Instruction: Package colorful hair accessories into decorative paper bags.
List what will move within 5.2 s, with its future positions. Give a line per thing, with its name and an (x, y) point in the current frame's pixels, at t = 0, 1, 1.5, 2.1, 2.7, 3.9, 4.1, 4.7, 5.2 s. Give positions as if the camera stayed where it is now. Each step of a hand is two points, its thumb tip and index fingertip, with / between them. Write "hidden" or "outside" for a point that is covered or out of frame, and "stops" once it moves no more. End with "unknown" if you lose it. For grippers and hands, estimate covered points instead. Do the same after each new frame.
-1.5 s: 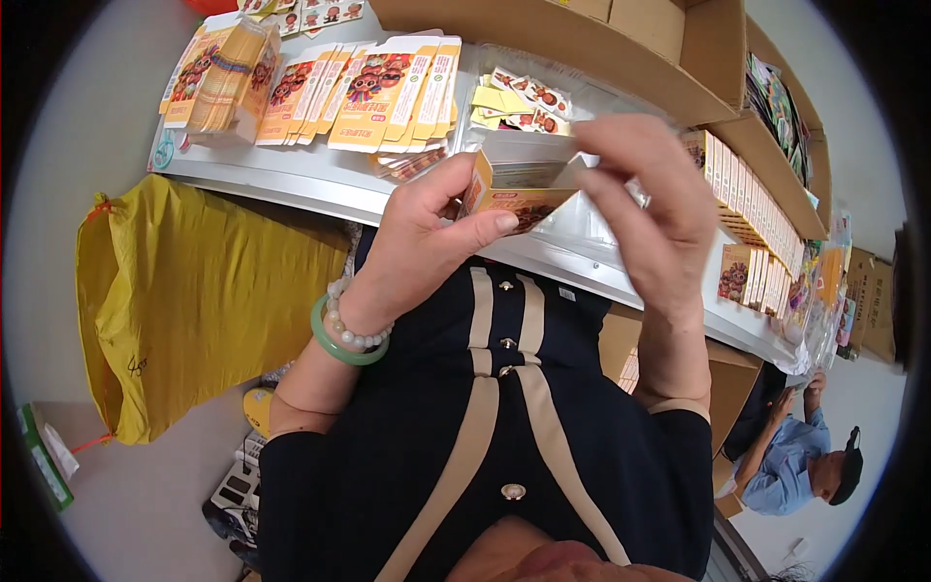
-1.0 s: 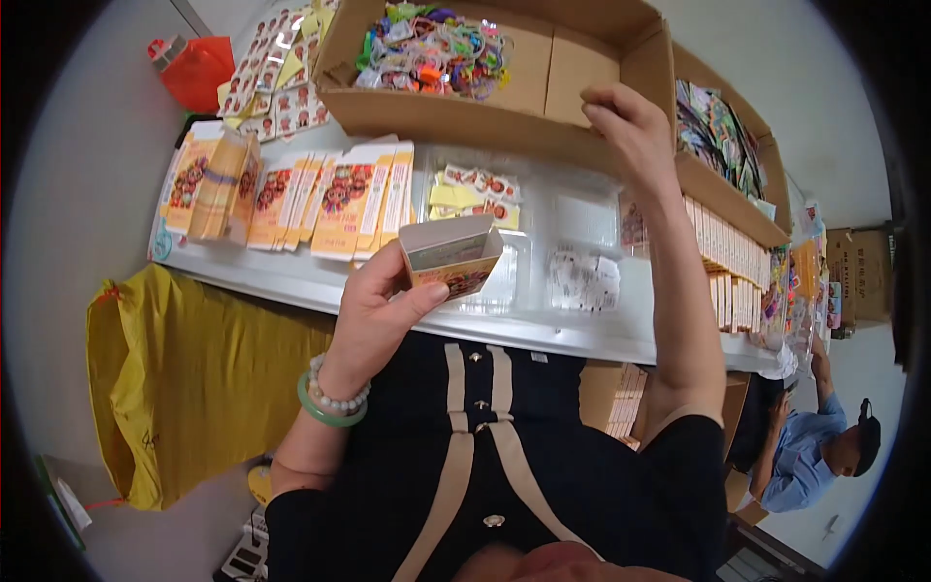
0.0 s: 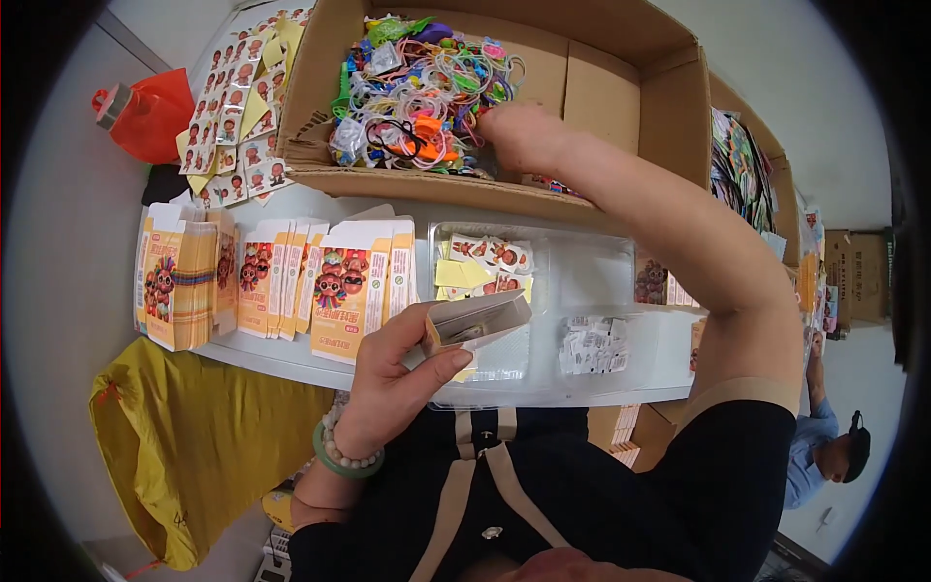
orange printed paper box: (477, 323) (472, 310) (475, 310) (504, 311) (511, 375) (512, 387) (518, 384) (536, 405) (487, 473)
pale blue hair tie with charm: hidden (518, 82) (515, 77) (609, 170) hidden (521, 371) (524, 371) hidden hidden
left hand: (464, 357)/(459, 316) (460, 351)/(454, 308) (463, 347)/(455, 309) (489, 344)/(483, 326) (507, 386)/(510, 355) (505, 394)/(508, 365) (510, 398)/(514, 366) (506, 414)/(510, 381) (470, 467)/(483, 433)
right hand: (506, 147)/(499, 137) (531, 116)/(524, 113) (513, 71)/(511, 43) (615, 156)/(618, 156) (565, 353)/(536, 345) (544, 391)/(543, 373) (550, 381)/(544, 369) (592, 396)/(573, 368) (508, 451)/(490, 445)

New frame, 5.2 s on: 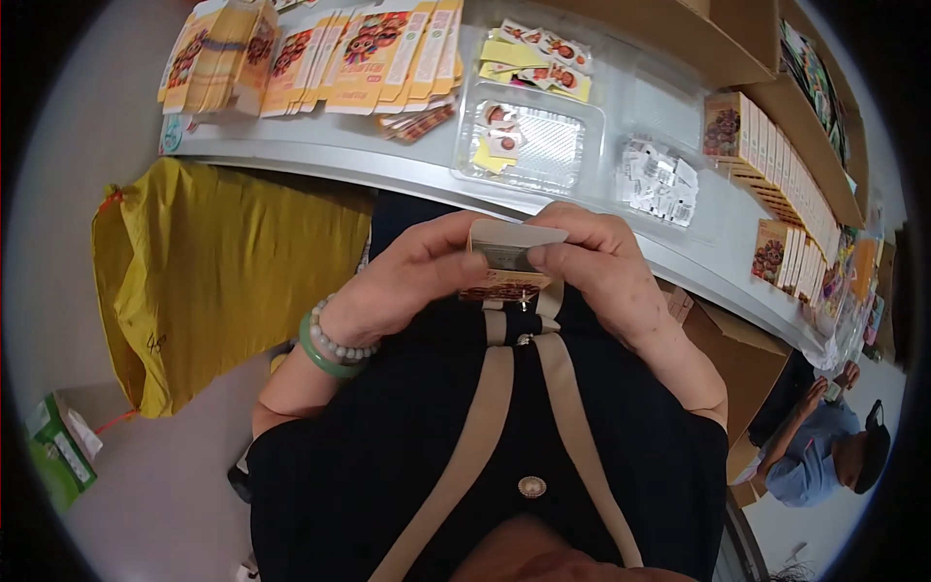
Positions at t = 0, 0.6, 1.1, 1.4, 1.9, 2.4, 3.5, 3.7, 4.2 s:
orange printed paper box: (509, 265) (493, 266) (500, 270) (496, 273) (495, 282) (483, 281) (737, 249) (765, 246) (765, 246)
orange printed paper box: (371, 52) (371, 52) (371, 52) (371, 52) (371, 52) (371, 52) (382, 48) (360, 44) (474, 190)
left hand: (488, 261)/(513, 229) (466, 232)/(493, 214) (483, 251)/(497, 227) (481, 238)/(491, 228) (471, 262)/(487, 237) (456, 257)/(464, 223) (405, 81)/(349, 34) (372, 65)/(332, 26) (416, 181)/(459, 160)
right hand: (542, 256)/(520, 246) (515, 243)/(495, 213) (515, 248)/(515, 232) (519, 243)/(511, 232) (527, 260)/(505, 240) (512, 268)/(495, 241) (751, 207)/(756, 187) (682, 182)/(683, 154) (538, 185)/(537, 146)

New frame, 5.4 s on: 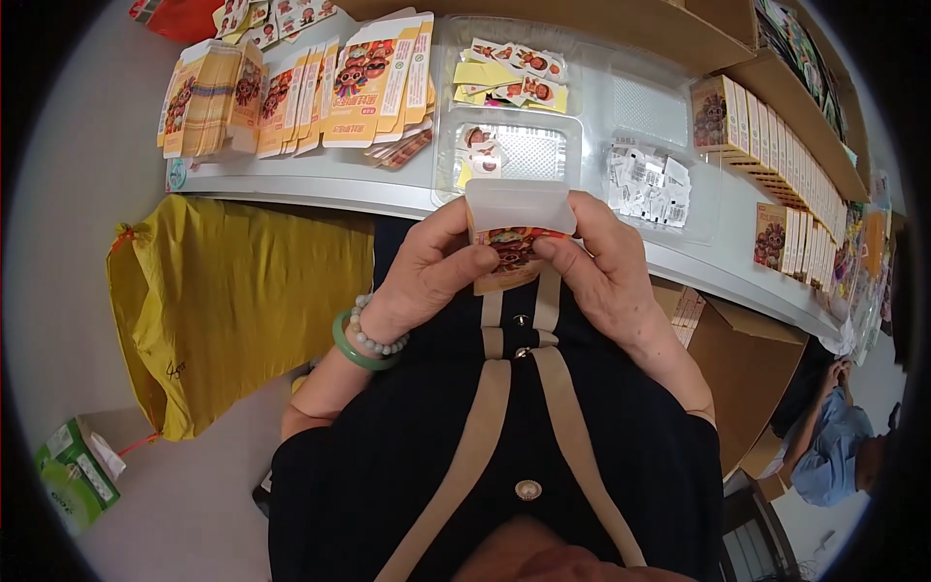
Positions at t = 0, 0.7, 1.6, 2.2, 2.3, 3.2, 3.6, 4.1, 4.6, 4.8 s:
orange printed paper box: (516, 240) (506, 258) (515, 271) (516, 275) (518, 276) (511, 281) (482, 253) (536, 165) (528, 148) (542, 151)
left hand: (505, 258)/(508, 209) (483, 258)/(482, 210) (493, 265)/(509, 221) (497, 279)/(499, 224) (501, 277)/(504, 221) (499, 275)/(510, 229) (447, 206)/(454, 178) (529, 197)/(540, 125) (536, 146)/(541, 110) (549, 154)/(555, 121)
right hand: (538, 246)/(538, 211) (528, 264)/(524, 230) (547, 227)/(542, 207) (525, 249)/(521, 225) (528, 246)/(522, 223) (550, 274)/(526, 238) (537, 247)/(506, 214) (586, 197)/(592, 165) (749, 52)/(738, 52) (721, 40)/(718, 44)

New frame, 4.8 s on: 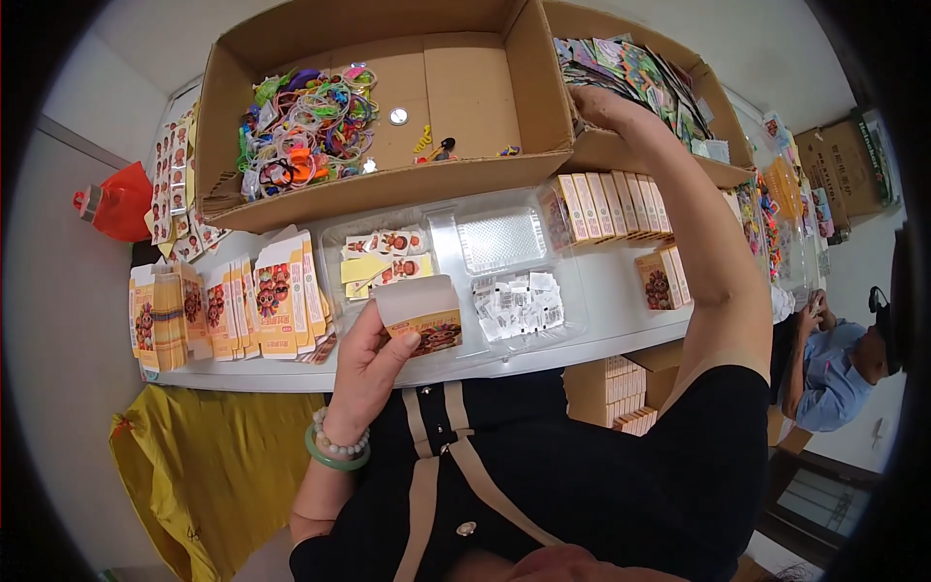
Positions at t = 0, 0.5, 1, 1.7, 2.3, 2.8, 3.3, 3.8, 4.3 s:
orange printed paper box: (420, 317) (414, 299) (416, 288) (454, 296) (348, 287) (356, 310) (326, 336) (378, 365) (289, 302)
shiny picture card: hidden hidden hidden (464, 244) (343, 292) hidden hidden hidden (289, 302)
small white packet: hidden hidden hidden hidden hidden (504, 295) (535, 303) (383, 350) hidden
left hand: (414, 335)/(415, 301) (407, 316)/(407, 279) (410, 302)/(409, 267) (438, 314)/(436, 297) (342, 324)/(338, 285) (335, 330)/(341, 286) (311, 361)/(319, 319) (358, 383)/(352, 364) (285, 341)/(286, 298)
right hand: (562, 115)/(564, 117) (552, 111)/(543, 92) (560, 110)/(548, 95) (526, 225)/(509, 205) (485, 264)/(475, 242) (510, 307)/(519, 299) (536, 290)/(536, 289) (407, 352)/(382, 328) (413, 339)/(407, 328)

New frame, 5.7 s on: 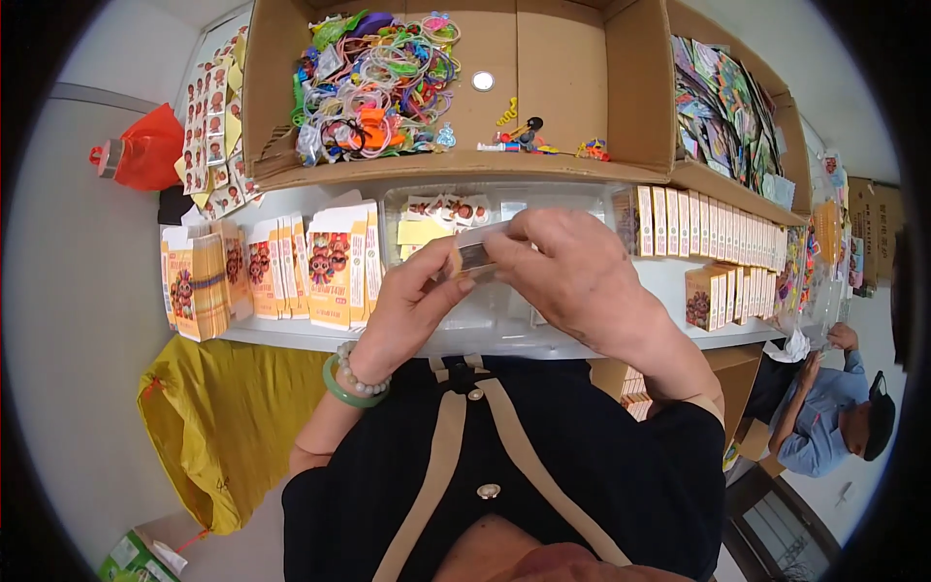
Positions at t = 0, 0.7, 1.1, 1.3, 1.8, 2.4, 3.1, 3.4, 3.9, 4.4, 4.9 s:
orange printed paper box: (483, 253) (473, 262) (475, 259) (476, 262) (481, 262) (482, 259) (489, 241) (485, 257) (491, 255) (495, 289) (479, 354)
black hair tie with orange charm: hidden hidden hidden hidden (451, 136) (473, 131) (491, 227) (487, 255) (489, 276) (490, 295) hidden
left hand: (468, 286)/(470, 242) (448, 284)/(452, 243) (448, 284)/(452, 242) (447, 287)/(452, 245) (450, 287)/(456, 250) (454, 287)/(459, 245) (475, 279)/(469, 256) (486, 282)/(481, 258) (481, 285)/(480, 257) (475, 316)/(480, 269) (448, 347)/(472, 337)
right hand: (531, 263)/(512, 246) (535, 123)/(519, 115) (541, 129)/(555, 115) (541, 128)/(549, 119) (464, 145)/(456, 131) (487, 125)/(497, 133) (511, 199)/(518, 195) (527, 245)/(518, 234) (530, 262)/(500, 252) (531, 288)/(514, 274) (504, 339)/(482, 334)

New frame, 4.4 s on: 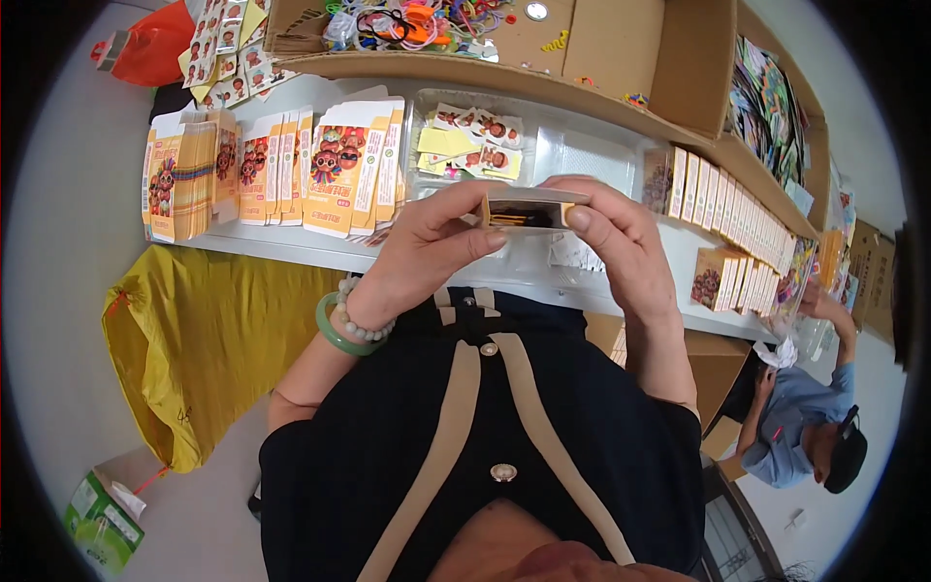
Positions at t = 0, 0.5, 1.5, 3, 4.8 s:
orange printed paper box: (529, 211) (490, 298) (504, 316) (504, 324) (700, 294)
orange printed paper box: (336, 166) (336, 166) (336, 166) (336, 166) (352, 150)
left hand: (502, 238)/(514, 189) (463, 269)/(486, 266) (495, 289)/(506, 273) (460, 298)/(470, 273) (378, 177)/(305, 129)
right hand: (574, 215)/(553, 199) (524, 272)/(499, 263) (527, 282)/(516, 271) (516, 302)/(506, 279) (587, 223)/(585, 189)

